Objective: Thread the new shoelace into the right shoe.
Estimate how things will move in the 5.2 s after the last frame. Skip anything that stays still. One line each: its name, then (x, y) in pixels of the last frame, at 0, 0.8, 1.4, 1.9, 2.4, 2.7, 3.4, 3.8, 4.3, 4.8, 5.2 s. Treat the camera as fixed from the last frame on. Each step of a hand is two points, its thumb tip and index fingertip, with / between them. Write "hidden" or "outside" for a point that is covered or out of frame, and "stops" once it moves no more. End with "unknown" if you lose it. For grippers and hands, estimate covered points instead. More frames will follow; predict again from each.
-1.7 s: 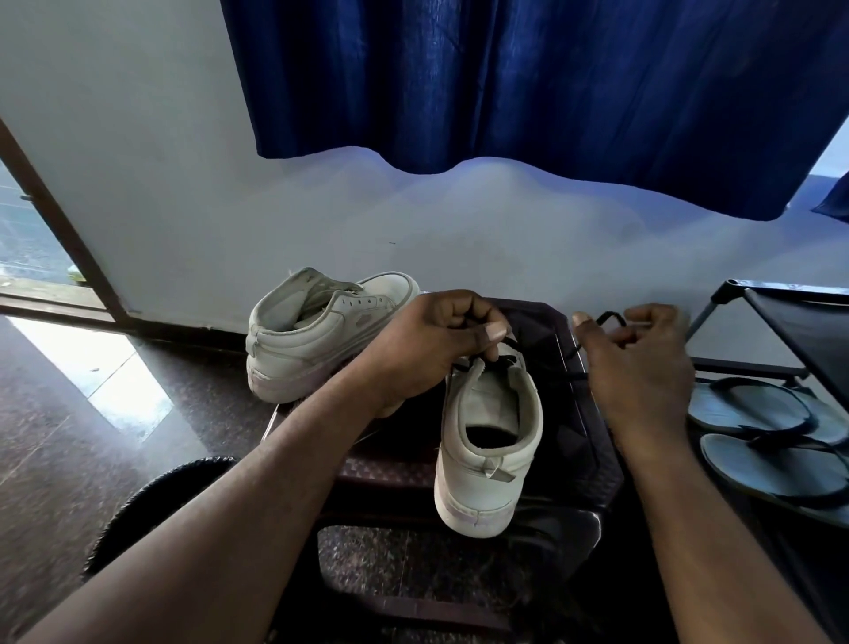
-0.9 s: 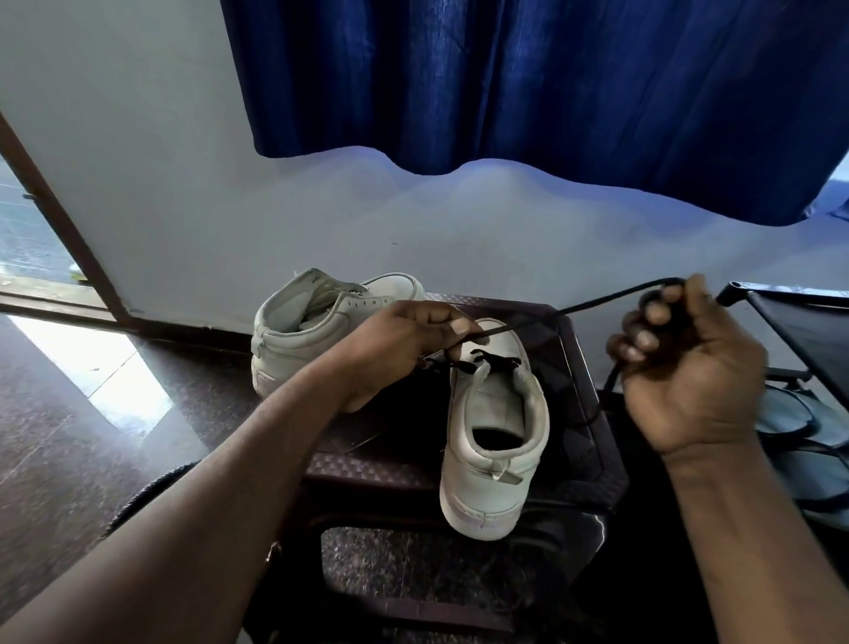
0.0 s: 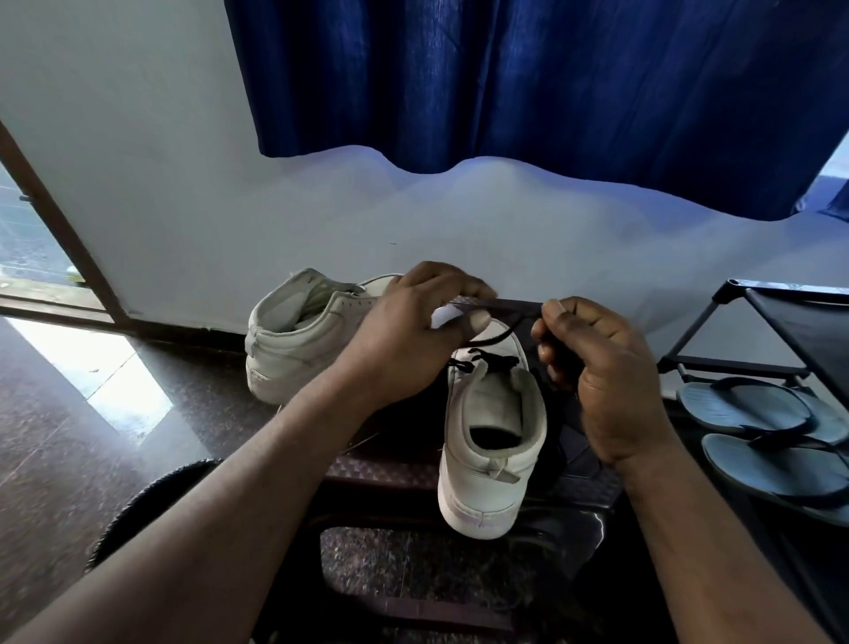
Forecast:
black shoelace: (507, 332) (507, 330) (500, 354) (513, 364) (518, 365) (517, 363) (516, 360) (556, 378) (544, 375) (558, 379) (533, 360)
left hand: (482, 317)/(489, 301) (491, 343)/(482, 345) (500, 316)/(501, 332) (508, 361)/(517, 363) (514, 364)/(523, 371) (512, 363)/(511, 372) (505, 354)/(505, 370) stops
right hand: (546, 303)/(539, 336) (534, 309)/(529, 340) (503, 327)/(521, 348) (543, 376)/(536, 383) (548, 380)/(542, 384) (546, 380)/(537, 382) (550, 356)/(529, 371) (567, 373)/(560, 365) (553, 360)/(533, 357) (578, 378)/(581, 385) (534, 363)/(523, 363)

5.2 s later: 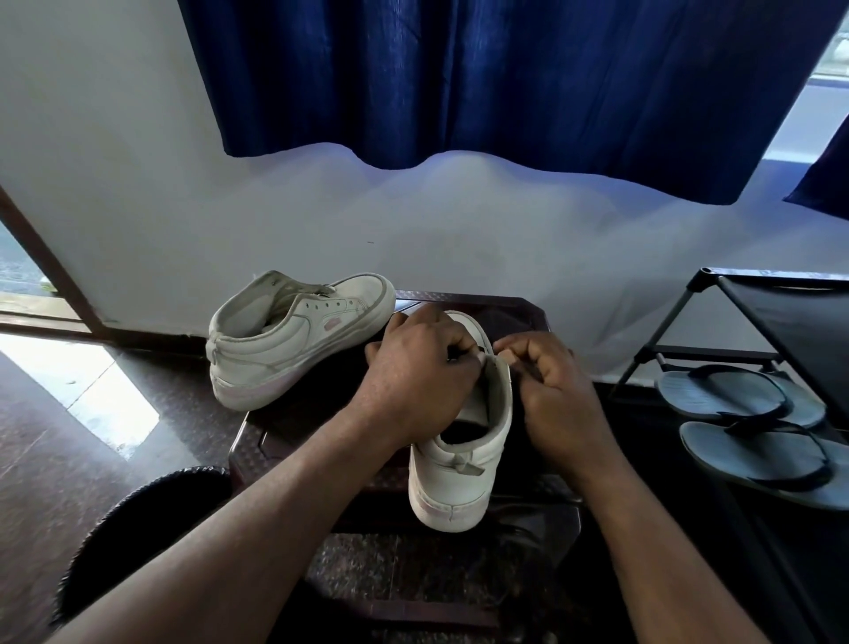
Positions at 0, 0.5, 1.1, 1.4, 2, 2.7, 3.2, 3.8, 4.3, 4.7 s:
black shoelace: (501, 356) (499, 357) (499, 356) (484, 358) (463, 347) (453, 346) (456, 349) (466, 355) stops
left hand: (479, 351)/(468, 368) (483, 349)/(474, 368) (481, 347)/(467, 371) (476, 343)/(457, 365) (454, 309)/(454, 320) (420, 315)/(421, 308) (437, 307)/(436, 279) (456, 343)/(463, 308) (452, 350)/(459, 329) (448, 345)/(423, 374)
right hand: (503, 359)/(492, 360) (505, 357)/(496, 357) (502, 353)/(494, 361) (507, 371)/(506, 383) (519, 368)/(516, 375) (497, 361)/(492, 367) (499, 360)/(494, 366) (498, 359)/(488, 360) (512, 346)/(503, 370) (499, 359)/(494, 379)

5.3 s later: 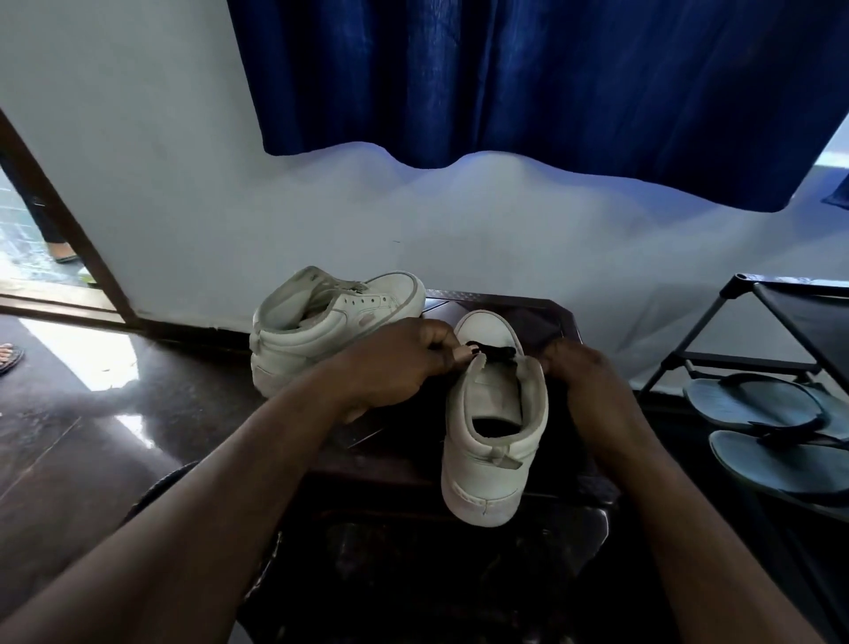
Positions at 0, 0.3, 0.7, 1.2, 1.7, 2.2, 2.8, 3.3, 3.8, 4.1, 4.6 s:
black shoelace: (495, 352) (493, 351) (495, 352) (493, 352) (496, 352) (492, 354) (501, 352) (570, 327) (567, 313) (553, 311) (546, 320)
left hand: (480, 348)/(465, 368) (468, 347)/(458, 367) (477, 352)/(461, 374) (460, 355)/(446, 378) (482, 357)/(471, 378) (463, 355)/(461, 367) (478, 338)/(460, 357) (544, 321)/(551, 335) (549, 324)/(552, 325) (515, 306)/(524, 298) (531, 327)/(540, 321)
right hand: (542, 364)/(544, 383) (548, 358)/(541, 380) (528, 357)/(523, 375) (538, 356)/(545, 378) (525, 360)/(523, 370) (524, 364)/(516, 380) (606, 316)/(590, 324) (594, 304)/(585, 331) (582, 311)/(571, 335) (584, 314)/(576, 337) (556, 322)/(559, 342)

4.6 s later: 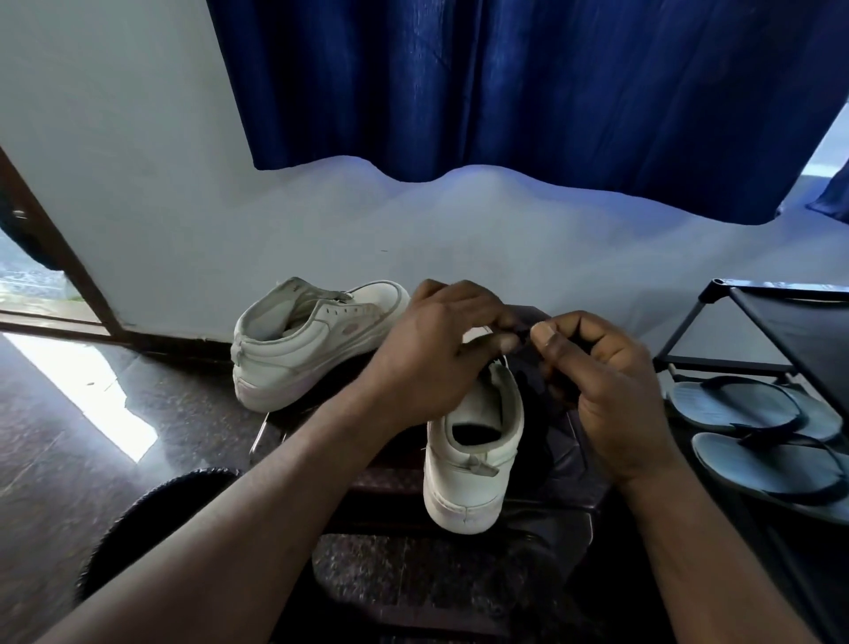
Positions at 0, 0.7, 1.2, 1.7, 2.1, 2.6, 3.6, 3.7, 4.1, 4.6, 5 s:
black shoelace: (523, 328) (522, 340) (450, 347) (449, 353) (459, 351) (448, 351) (448, 363) (450, 362) (467, 358) (478, 359) (470, 359)
left hand: (509, 334)/(518, 329) (477, 318)/(459, 326) (449, 365)/(434, 383) (451, 359)/(428, 381) (454, 365)/(445, 380) (432, 362)/(436, 382) (383, 394)/(370, 398) (410, 365)/(404, 375) (424, 375)/(403, 392) (449, 366)/(442, 382) (401, 404)/(384, 412)
right hand: (532, 329)/(536, 349) (635, 294)/(633, 310) (460, 357)/(468, 348) (457, 370)/(459, 372) (465, 374)/(464, 373) (451, 375)/(461, 361) (457, 368)/(465, 352) (461, 364)/(465, 348) (494, 342)/(491, 333) (539, 322)/(533, 309) (503, 335)/(501, 330)

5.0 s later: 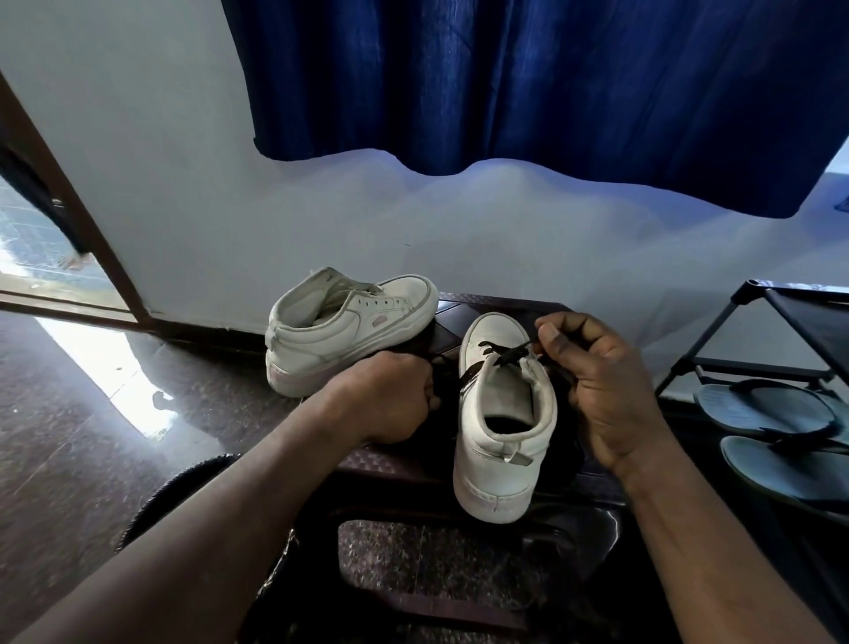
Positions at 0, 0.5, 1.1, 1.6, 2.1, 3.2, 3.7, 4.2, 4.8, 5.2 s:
left hand: (433, 396)/(417, 403) (479, 358)/(472, 374) (470, 362)/(454, 374) (479, 368)/(466, 379) (472, 379)/(453, 396) (460, 346)/(452, 365) (482, 359)/(470, 364) (468, 358)/(465, 372) (484, 367)/(476, 368) (477, 363)/(478, 364)
right hand: (539, 330)/(538, 324) (543, 323)/(534, 331) (548, 322)/(537, 335) (531, 340)/(522, 342) (532, 328)/(519, 327) (525, 365)/(522, 357) (515, 362)/(514, 356) (506, 366)/(509, 362) (501, 374)/(508, 361) (503, 371)/(504, 367)

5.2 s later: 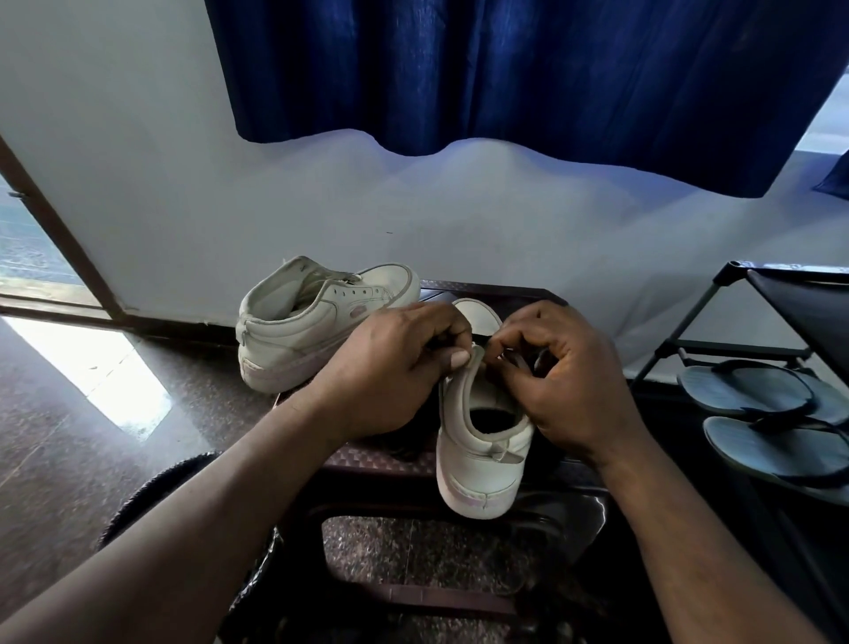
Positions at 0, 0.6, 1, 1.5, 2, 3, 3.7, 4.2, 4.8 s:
black shoelace: (479, 340) (479, 337) (476, 337) (475, 340) (474, 337) (476, 338) (489, 315) (530, 303) (566, 305)
left hand: (459, 353)/(460, 353) (461, 353)/(459, 348) (468, 341)/(462, 361) (443, 345)/(431, 350) (470, 347)/(461, 369) (443, 363)/(447, 367) (473, 292)/(484, 264) (491, 328)/(486, 337) (500, 319)/(498, 337)
right hand: (486, 360)/(487, 355) (482, 354)/(495, 351) (485, 357)/(484, 346) (497, 354)/(489, 343) (496, 352)/(493, 341) (501, 350)/(499, 342) (483, 303)/(476, 312) (580, 277)/(572, 282) (655, 270)/(654, 266)

